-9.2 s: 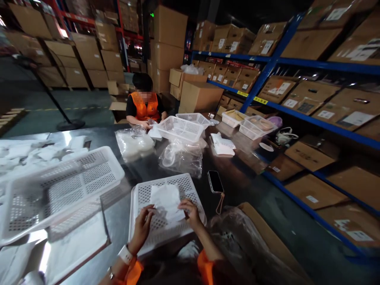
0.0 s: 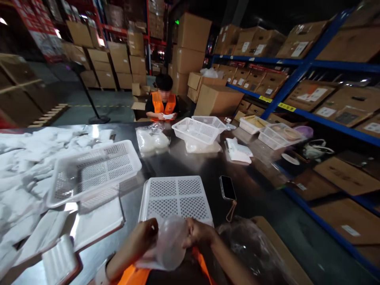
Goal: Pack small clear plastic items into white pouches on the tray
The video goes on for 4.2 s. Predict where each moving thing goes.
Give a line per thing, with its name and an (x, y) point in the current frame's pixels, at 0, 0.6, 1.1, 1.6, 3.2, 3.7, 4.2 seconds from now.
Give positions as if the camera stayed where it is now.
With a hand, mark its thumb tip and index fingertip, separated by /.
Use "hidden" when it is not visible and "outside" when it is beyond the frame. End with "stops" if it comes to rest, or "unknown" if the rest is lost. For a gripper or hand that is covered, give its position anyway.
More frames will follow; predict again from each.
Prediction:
white pouch: (153, 245) (168, 186) (166, 184) (174, 187) (173, 193) (172, 194) (172, 202)
small clear plastic item: (172, 241) (173, 199) (180, 223) (172, 210) hidden hidden hidden
left hand: (154, 233)/(155, 233) (160, 196)/(167, 193) (167, 201)/(174, 198) (162, 197)/(166, 196) unknown
right hand: (181, 249)/(181, 246) (171, 215)/(169, 206) (184, 234)/(177, 233) (174, 224)/(168, 221) (160, 212)/(160, 214) (188, 207)/(186, 211) (233, 224)/(232, 221)

